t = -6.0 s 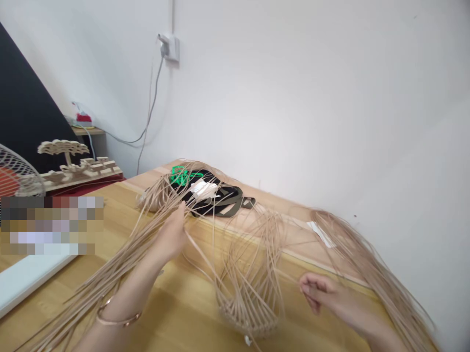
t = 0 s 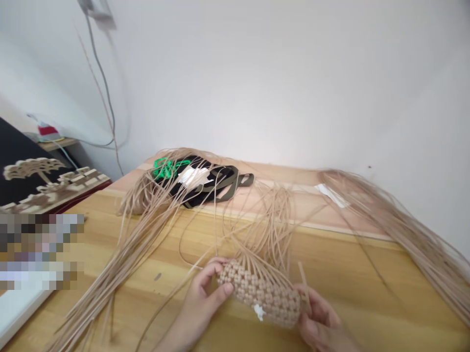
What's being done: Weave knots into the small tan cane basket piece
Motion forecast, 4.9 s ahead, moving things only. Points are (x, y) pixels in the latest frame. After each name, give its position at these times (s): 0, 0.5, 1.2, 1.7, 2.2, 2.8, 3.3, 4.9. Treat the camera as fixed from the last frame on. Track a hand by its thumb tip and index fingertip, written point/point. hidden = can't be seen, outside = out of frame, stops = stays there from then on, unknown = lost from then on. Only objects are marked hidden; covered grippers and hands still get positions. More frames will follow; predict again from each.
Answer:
small woven tan cane basket piece: (261, 288) (257, 262) (256, 272) (258, 277) (258, 277) (258, 277) (257, 276) (250, 278)
long single tan cane strand: (303, 282) (299, 250) (297, 259) (302, 264) (299, 263) (300, 264) (299, 264) (290, 268)
left hand: (230, 283)/(224, 282) (229, 255)/(225, 269) (222, 265)/(227, 272) (223, 270)/(228, 273) (223, 268)/(230, 266) (223, 269)/(229, 267) (223, 269)/(229, 265) (229, 272)/(230, 259)
right hand: (305, 319)/(291, 289) (288, 273)/(285, 263) (288, 285)/(283, 270) (291, 289)/(288, 271) (290, 290)/(288, 269) (292, 289)/(289, 267) (291, 288)/(286, 268) (278, 295)/(276, 276)

